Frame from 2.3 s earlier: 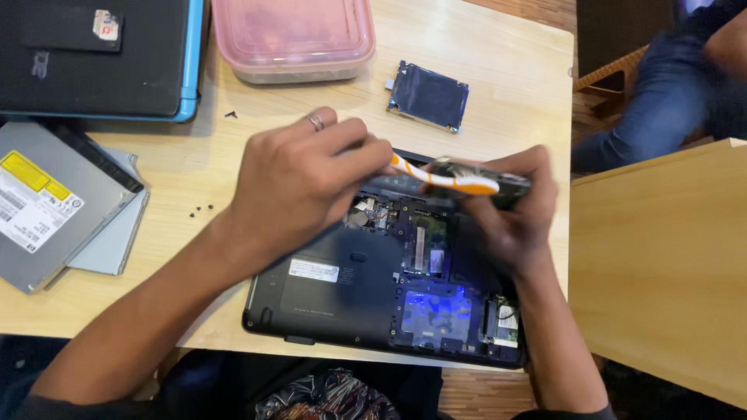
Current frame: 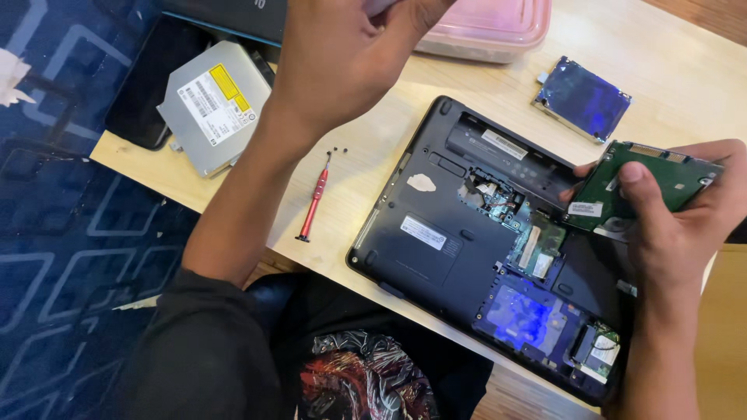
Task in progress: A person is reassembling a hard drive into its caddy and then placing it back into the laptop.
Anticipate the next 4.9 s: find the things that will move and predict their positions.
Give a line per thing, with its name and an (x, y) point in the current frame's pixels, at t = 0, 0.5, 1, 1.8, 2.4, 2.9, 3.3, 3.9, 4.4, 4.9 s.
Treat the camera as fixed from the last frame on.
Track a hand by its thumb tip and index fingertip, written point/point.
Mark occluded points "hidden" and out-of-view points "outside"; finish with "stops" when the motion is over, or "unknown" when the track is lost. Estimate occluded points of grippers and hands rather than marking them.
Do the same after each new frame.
orange and white toothbrush: hidden (314, 178) (317, 165) (613, 141) (600, 110) (610, 151) (610, 145) (596, 124) (580, 126) (576, 118)
hard drive with green circuit board: (640, 192) (640, 193) (652, 203) (690, 176) (712, 183) (642, 189) (624, 191) (650, 168) (670, 168) (666, 165)
small red screwdriver: (315, 198) (315, 198) (313, 178) stops
left hand: outside/(387, 33) (326, 200)/(300, 188) (313, 185)/(297, 176) (568, 141)/(576, 139) (551, 116)/(567, 122) (548, 140)/(573, 145) (574, 153)/(567, 132) (570, 137)/(544, 152) (555, 128)/(516, 133) (552, 118)/(511, 123)
right hand: (629, 164)/(677, 168) (628, 166)/(666, 174) (639, 169)/(691, 175) (644, 173)/(692, 132) (649, 173)/(706, 133) (597, 187)/(634, 152) (584, 192)/(604, 170) (658, 164)/(693, 134) (661, 172)/(713, 140) (667, 168)/(721, 140)

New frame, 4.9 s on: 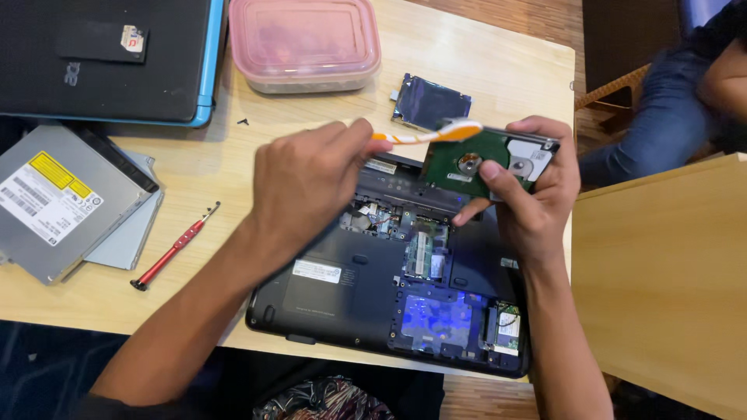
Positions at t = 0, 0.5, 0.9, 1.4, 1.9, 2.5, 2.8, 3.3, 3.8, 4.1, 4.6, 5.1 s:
orange and white toothbrush: (406, 140) (419, 161) (415, 158) (407, 156) (411, 154) (403, 165) (398, 143) (465, 231) (414, 162) (437, 201) (447, 234) (445, 214)
hard drive with green circuit board: (488, 163) (465, 180) (463, 174) (473, 182) (459, 194) (469, 190) (487, 180) (492, 184) (490, 175) (485, 154) (482, 170) (502, 175)
left hand: (386, 144)/(355, 155) (399, 160)/(359, 164) (394, 157)/(354, 163) (385, 149)/(342, 148) (407, 186)/(392, 190) (405, 182)/(414, 171) (376, 158)/(372, 175) (417, 209)/(408, 213) (402, 188)/(378, 201) (416, 203)/(373, 204) (420, 212)/(375, 215) (406, 193)/(370, 205)
right hand: (488, 166)/(518, 134) (464, 184)/(488, 148) (465, 178)/(489, 144) (478, 179)/(504, 143) (458, 193)/(489, 130) (461, 203)/(488, 175) (472, 187)/(484, 159) (498, 191)/(492, 158) (471, 223)/(484, 163) (483, 200)/(482, 154) (478, 197)/(476, 159) (493, 198)/(489, 157)

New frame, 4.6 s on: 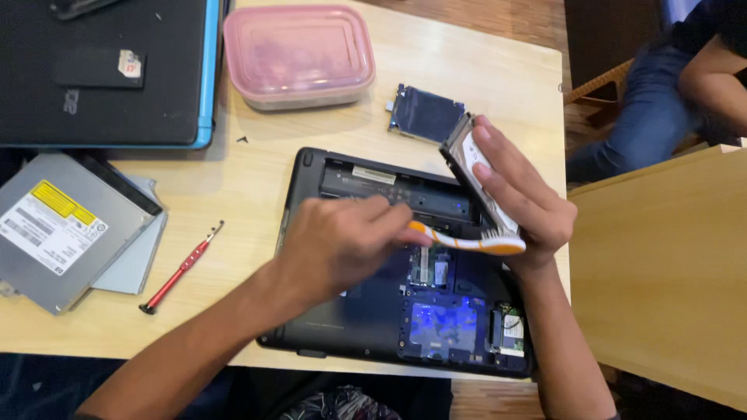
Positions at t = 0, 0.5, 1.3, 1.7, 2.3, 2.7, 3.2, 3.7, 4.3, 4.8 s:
orange and white toothbrush: (446, 240) (443, 221) (417, 198) (414, 173) (401, 203) (418, 193) (410, 194) (414, 191) (410, 199) (410, 182)
hard drive with green circuit board: (479, 177) (498, 182) (456, 211) (489, 185) (476, 198) (467, 198) (473, 197) (476, 194) (485, 187) (453, 208)
left hand: (418, 219)/(374, 223) (405, 202)/(370, 214) (416, 216)/(410, 220) (390, 189)/(376, 193) (385, 210)/(359, 207) (395, 206)/(369, 211) (390, 203)/(365, 204) (390, 202)/(365, 204) (392, 209)/(367, 210) (390, 200)/(363, 201)
right hand: (476, 204)/(472, 167) (490, 204)/(485, 165) (446, 199)/(461, 167) (487, 163)/(482, 151) (485, 165)/(467, 158) (499, 160)/(469, 153) (504, 162)/(461, 159) (516, 160)/(473, 151) (525, 151)/(483, 142) (429, 218)/(439, 166)

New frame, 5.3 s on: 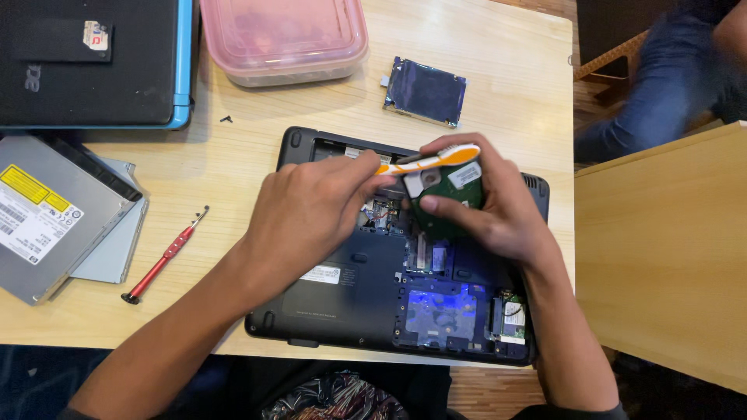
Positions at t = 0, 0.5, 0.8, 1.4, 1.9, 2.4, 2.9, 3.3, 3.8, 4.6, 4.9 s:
orange and white toothbrush: (409, 167) (397, 132) (413, 159) (414, 162) (414, 158) (412, 173) (397, 160) (392, 144) (392, 152) stops
hard drive with green circuit board: (446, 194) (480, 172) (461, 185) (467, 182) (473, 181) (439, 217) (454, 169) (482, 154) (457, 171) (449, 180) (458, 176)
left hand: (387, 182)/(359, 184) (375, 155)/(347, 163) (388, 172)/(360, 175) (393, 176)/(364, 178) (392, 175)/(362, 175) (412, 211)/(365, 200) (415, 200)/(383, 225) (376, 157)/(353, 161) (377, 156)/(344, 163) (382, 165)/(345, 166) (378, 159)/(338, 162)
right hand: (424, 203)/(429, 153) (447, 186)/(460, 139) (435, 191)/(443, 144) (433, 196)/(444, 148) (436, 198)/(447, 150) (421, 225)/(409, 177) (458, 161)/(458, 133) (473, 150)/(477, 123) (451, 170)/(460, 135) (434, 188)/(446, 158) (451, 177)/(459, 146)

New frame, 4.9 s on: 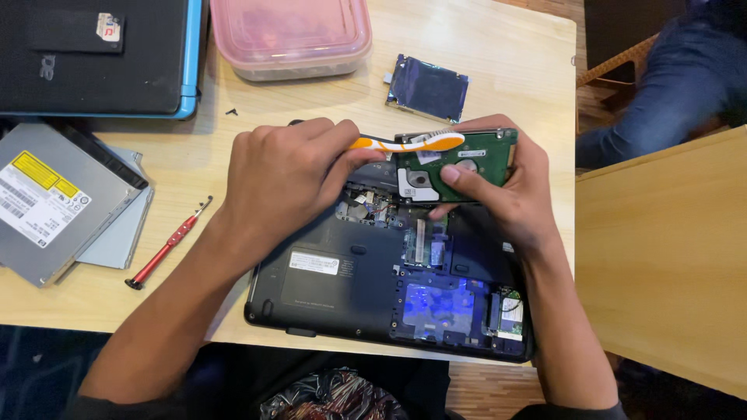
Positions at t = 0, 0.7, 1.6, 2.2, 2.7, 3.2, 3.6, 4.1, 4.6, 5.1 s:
orange and white toothbrush: (392, 147) (401, 167) (391, 142) (402, 179) (392, 154) (397, 153) (422, 190) (411, 177) (401, 158) (409, 178)
hard drive with green circuit board: (455, 167) (480, 141) (485, 142) (495, 139) (482, 143) (479, 136) (459, 131) (463, 122) (440, 140) (445, 148)
left hand: (376, 149)/(337, 152) (391, 173)/(356, 169) (386, 163)/(345, 169) (387, 181)/(352, 174) (381, 165)/(339, 166) (388, 167)/(347, 174) (411, 199)/(372, 194) (399, 186)/(362, 182) (389, 171)/(349, 175) (395, 180)/(353, 180)
right hand: (448, 168)/(457, 138) (539, 103)/(493, 102) (541, 106)/(498, 108) (552, 99)/(508, 104) (542, 103)/(495, 107) (547, 105)/(496, 99) (529, 115)/(484, 82) (534, 115)/(496, 94) (503, 121)/(458, 107) (506, 124)/(460, 113)

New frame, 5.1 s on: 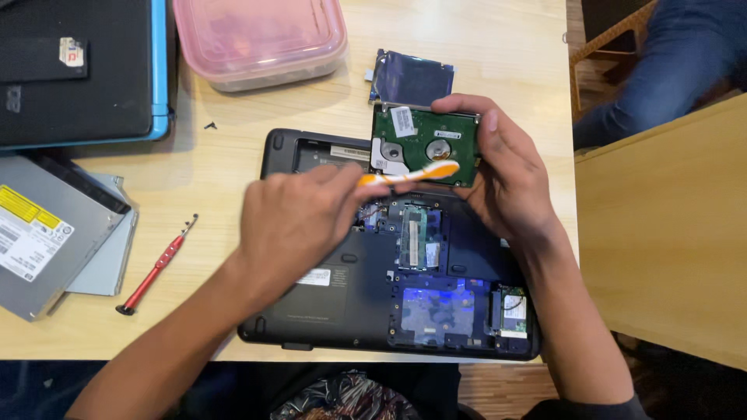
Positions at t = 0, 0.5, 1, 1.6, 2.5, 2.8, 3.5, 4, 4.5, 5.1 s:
orange and white toothbrush: (392, 178) (389, 192) (390, 211) (335, 99) (330, 126) (348, 143) (399, 199) (356, 135) (405, 243) (390, 200)
hard drive with green circuit board: (425, 145) (432, 178) (435, 225) (442, 183) (414, 157) (431, 158) (432, 161) (470, 147) (405, 187) (411, 155)
left hand: (377, 182)/(334, 186) (378, 204)/(337, 198) (383, 224)/(341, 220) (334, 136)/(296, 163) (362, 162)/(356, 167) (377, 184)/(373, 182) (378, 190)/(347, 186) (330, 139)/(299, 148) (386, 211)/(397, 179) (373, 212)/(379, 158)
right hand: (486, 113)/(437, 105) (462, 116)/(421, 142) (420, 168)/(404, 204) (459, 125)/(425, 151) (423, 175)/(413, 130) (449, 165)/(466, 128) (435, 166)/(440, 151) (454, 157)/(462, 142) (408, 202)/(402, 188) (442, 179)/(403, 151)

